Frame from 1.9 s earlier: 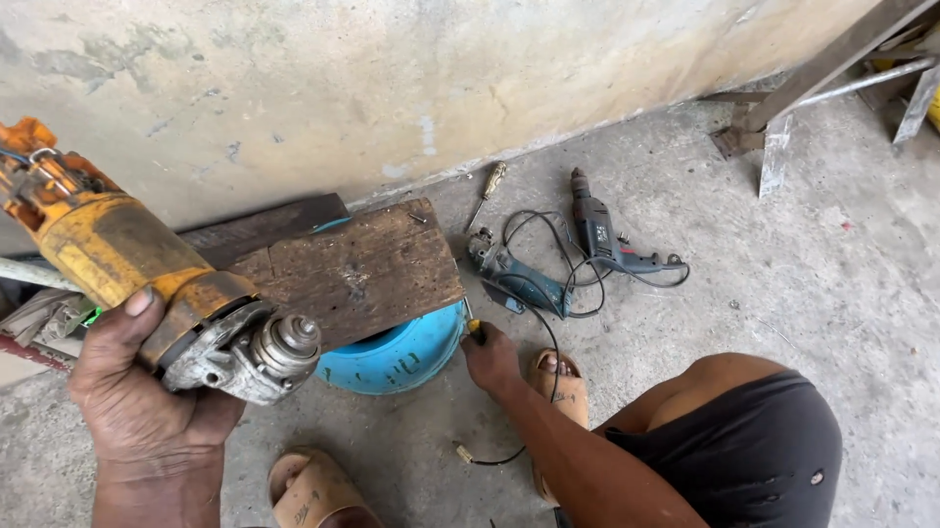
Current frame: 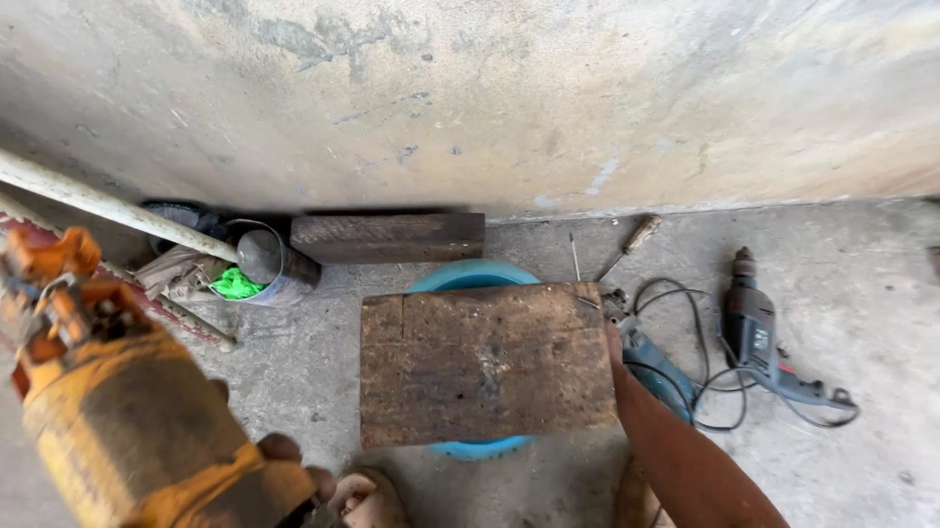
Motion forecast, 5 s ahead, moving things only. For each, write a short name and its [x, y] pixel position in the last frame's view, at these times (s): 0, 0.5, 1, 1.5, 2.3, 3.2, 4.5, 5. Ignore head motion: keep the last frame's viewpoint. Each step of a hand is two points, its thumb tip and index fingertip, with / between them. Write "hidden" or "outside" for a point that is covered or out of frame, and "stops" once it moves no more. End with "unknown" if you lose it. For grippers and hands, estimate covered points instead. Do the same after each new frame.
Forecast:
orange angle grinder motor housing: [139, 425] [229, 333] [234, 358] [282, 313] [252, 326] [275, 317] [253, 313] [233, 316]
metal grinder gear head with armature: hidden [393, 511] [415, 508] [437, 409] [449, 446] [464, 426] [444, 420] [432, 420]
screwdriver with yellow and black handle: [576, 264] [657, 255] [695, 254] outside outside outside [619, 518] [618, 489]
left hand: [78, 444]/[98, 468] [274, 399]/[312, 364] [307, 417]/[319, 362] [358, 340]/[352, 318] [343, 387]/[305, 303] [375, 365]/[330, 310] [348, 359]/[303, 305] [333, 365]/[286, 304]
right hand: [589, 302]/[589, 317] [621, 273]/[628, 284] [664, 291]/[680, 267] outside/[630, 504] outside outside/[649, 527] outside outside/[651, 495]

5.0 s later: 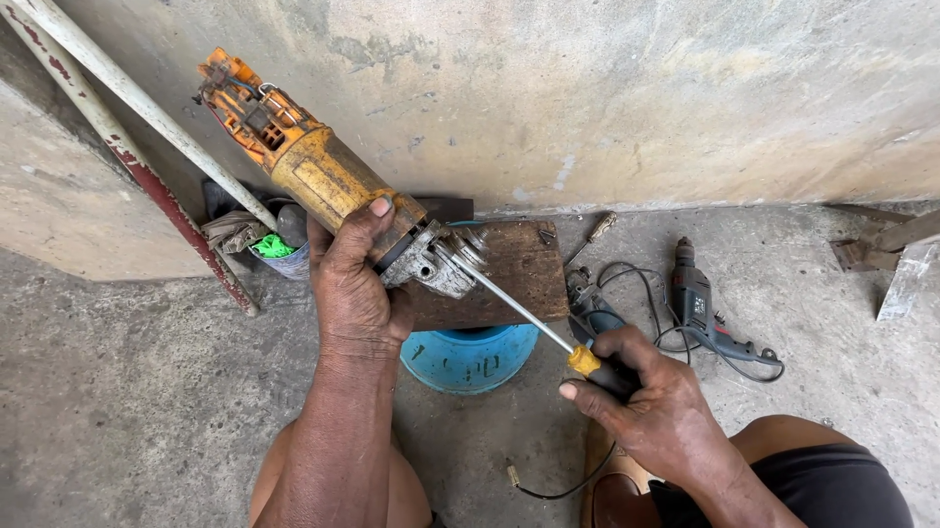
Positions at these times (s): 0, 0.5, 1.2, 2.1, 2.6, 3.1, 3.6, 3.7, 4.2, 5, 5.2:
orange angle grinder motor housing: [326, 176] [327, 176] [332, 183] [370, 191] [394, 204] [393, 208] [439, 221] [439, 219] [316, 201] [347, 201] [366, 200]
metal grinder gear head with armature: [441, 261] [442, 260] [444, 262] [470, 280] [490, 286] [492, 285] [513, 303] [512, 300] [435, 255] [444, 254] [434, 250]
screwdriver with yellow and black handle: [571, 351] [569, 346] [568, 343] [542, 327] [558, 330] [599, 326] [565, 292] [568, 286] [614, 221] [629, 265] [655, 265]
left hand: [383, 207]/[352, 182] [386, 207]/[351, 182] [391, 210]/[351, 185] [428, 222]/[384, 193] [451, 229]/[406, 201] [459, 223]/[400, 205] [506, 241]/[436, 218] [505, 236]/[432, 213] [369, 207]/[360, 203] [358, 193]/[383, 196] [353, 201]/[399, 198]
right hand: [571, 391]/[595, 355] [575, 372]/[592, 369] [556, 374]/[586, 338] [558, 343]/[559, 349] [552, 343]/[564, 348] [571, 332]/[564, 324] [536, 293]/[534, 288] [540, 297]/[537, 290] [581, 254]/[588, 247] [607, 195]/[587, 215] [634, 201]/[599, 219]

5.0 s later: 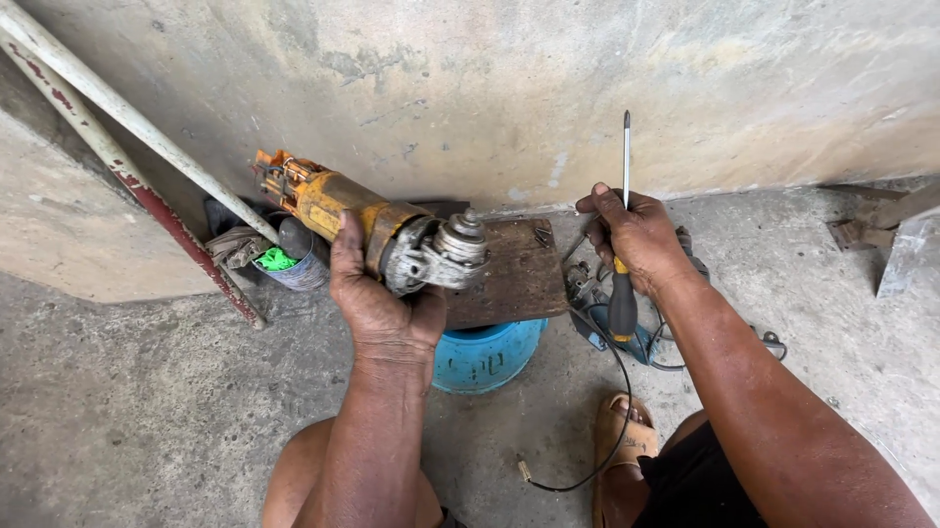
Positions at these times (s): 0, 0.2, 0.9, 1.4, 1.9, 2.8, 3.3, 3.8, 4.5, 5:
orange angle grinder motor housing: [342, 210] [360, 208] [303, 174] [341, 200] [353, 196] [383, 192] [376, 194] [397, 195] [347, 175] [382, 187]
metal grinder gear head with armature: [439, 255] [429, 252] [353, 315] [407, 366] [420, 358] [436, 331] [444, 347] [468, 344] [442, 275] [474, 288]
screwdriver with yellow and black handle: [623, 255] [647, 254] [594, 443] [541, 486] [547, 479] [555, 444] [576, 492] [580, 473] [564, 355] [569, 360]
left hand: [352, 202]/[377, 203] [348, 209]/[393, 204] [266, 245]/[374, 165] [316, 275]/[417, 173] [330, 268]/[422, 173] [357, 252]/[448, 180] [359, 261]/[443, 174] [393, 267]/[455, 179] [378, 217]/[390, 189] [425, 225]/[408, 194]
right hand: [597, 188]/[579, 209] [622, 192]/[589, 212] [562, 522]/[555, 408] outside/[533, 479] [565, 522]/[543, 464] [564, 488]/[562, 430] [606, 502]/[544, 505] [596, 496]/[557, 461] [579, 387]/[574, 373] [566, 396]/[580, 384]

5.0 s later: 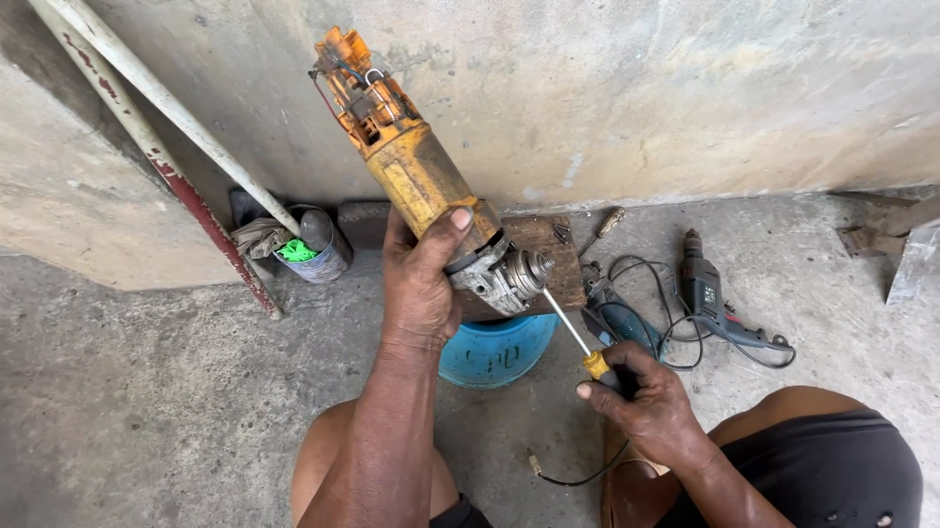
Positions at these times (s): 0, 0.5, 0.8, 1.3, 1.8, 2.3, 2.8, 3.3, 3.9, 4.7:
orange angle grinder motor housing: [419, 177] [409, 179] [414, 178] [416, 181] [420, 182] [419, 184] [423, 194] [439, 198] [438, 201] [494, 211]
metal grinder gear head with armature: [504, 277] [494, 271] [498, 272] [499, 277] [505, 287] [503, 293] [509, 309] [521, 320] [525, 326] [556, 333]
screwdriver with yellow and black handle: [587, 353] [584, 354] [589, 356] [589, 358] [590, 368] [588, 370] [590, 372] [612, 391] [639, 387] [606, 280]
left hand: [460, 215]/[441, 186] [448, 211]/[432, 193] [451, 211]/[436, 194] [456, 215]/[437, 196] [453, 228]/[444, 191] [449, 236]/[442, 195] [445, 252]/[448, 208] [460, 262]/[466, 213] [461, 266]/[470, 211] [530, 277]/[513, 219]
right hand: [585, 388]/[598, 377] [588, 380]/[591, 374] [599, 377]/[591, 387] [585, 387]/[590, 373] [595, 384]/[583, 388] [596, 381]/[578, 386] [589, 390]/[581, 395] [579, 403]/[593, 408] [604, 396]/[603, 404] [572, 304]/[570, 294]

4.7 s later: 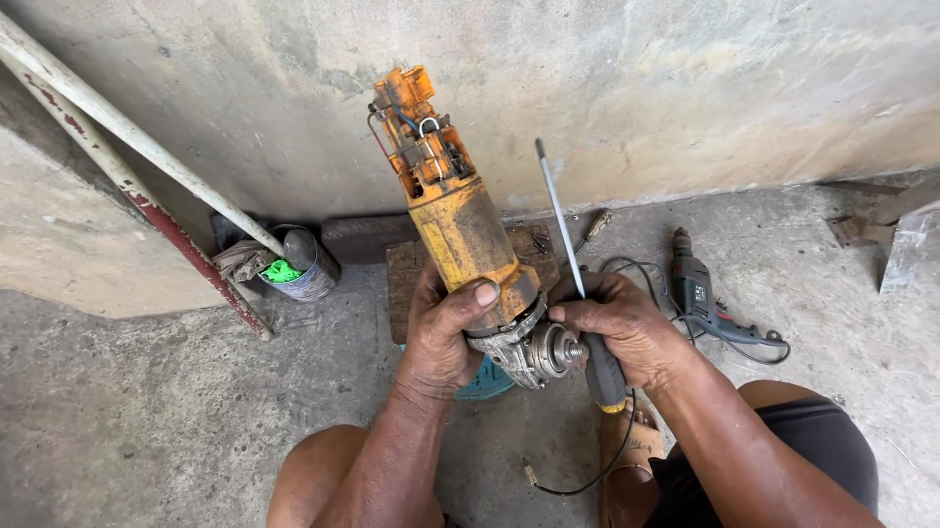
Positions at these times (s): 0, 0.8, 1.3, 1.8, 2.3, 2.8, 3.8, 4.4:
orange angle grinder motor housing: [461, 230] [299, 203] [360, 207] [420, 224] [331, 218] [405, 242] [453, 260] [448, 253]
metal grinder gear head with armature: [532, 349] [418, 287] [466, 280] [534, 289] [554, 328] [627, 341] [642, 345] [623, 347]
screwdriver with yellow and black handle: [582, 292] [548, 226] [583, 225] [585, 303] [629, 336] [702, 354] [711, 349] [693, 359]
left hand: [499, 296]/[483, 236] [337, 239]/[356, 215] [404, 231]/[409, 217] [459, 231]/[450, 224] [334, 213]/[377, 212] [402, 233]/[433, 238] [477, 273]/[426, 263] [502, 307]/[504, 271]
right hand: [548, 317]/[547, 307] [539, 247]/[545, 239] [544, 243]/[542, 220] [523, 312]/[539, 288] [564, 366]/[576, 311] [687, 368]/[659, 348] [708, 378]/[649, 347] [681, 380]/[642, 325]

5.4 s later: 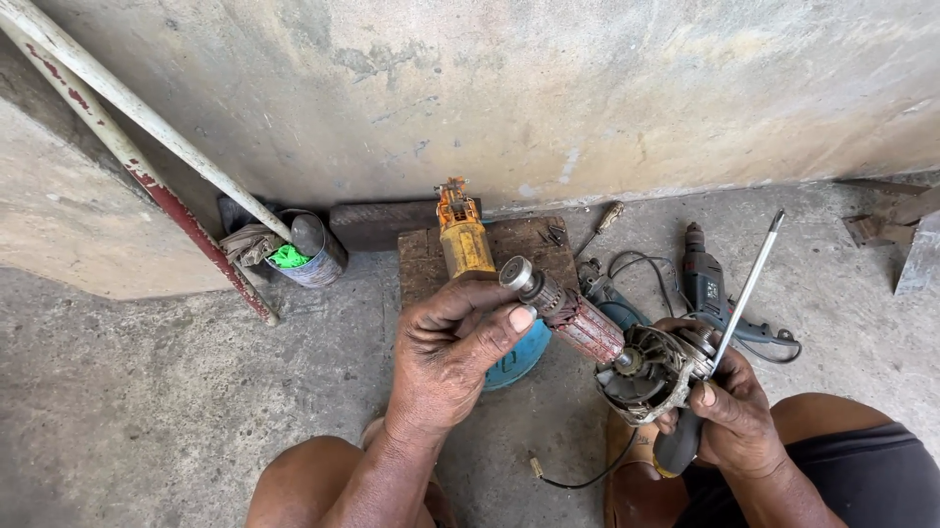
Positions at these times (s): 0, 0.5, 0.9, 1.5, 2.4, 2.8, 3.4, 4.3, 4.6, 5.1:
metal grinder gear head with armature: [636, 364] [607, 361] [612, 373] [586, 360] [559, 340] [568, 304] [553, 302] [556, 309] [570, 286] [556, 291]
screwdriver with yellow and black handle: [712, 365] [672, 356] [644, 357] [658, 364] [630, 361] [628, 347] [641, 349] [630, 361] [636, 346] [617, 356]
left hand: [525, 319]/[520, 292] [555, 352]/[544, 306] [600, 418]/[610, 363] [518, 310]/[501, 276] [481, 246]/[492, 243] [552, 251]/[551, 235] [546, 253]/[555, 248] [545, 246]/[539, 251] [548, 262]/[535, 223] [536, 265]/[534, 212]
right hand: [699, 396]/[658, 331] [646, 396]/[630, 333] [632, 389]/[605, 330] [632, 380]/[613, 333] [607, 345]/[591, 349] [622, 306]/[595, 333] [563, 365]/[595, 293] [556, 358]/[606, 292] [570, 336]/[619, 279] [548, 355]/[596, 299]

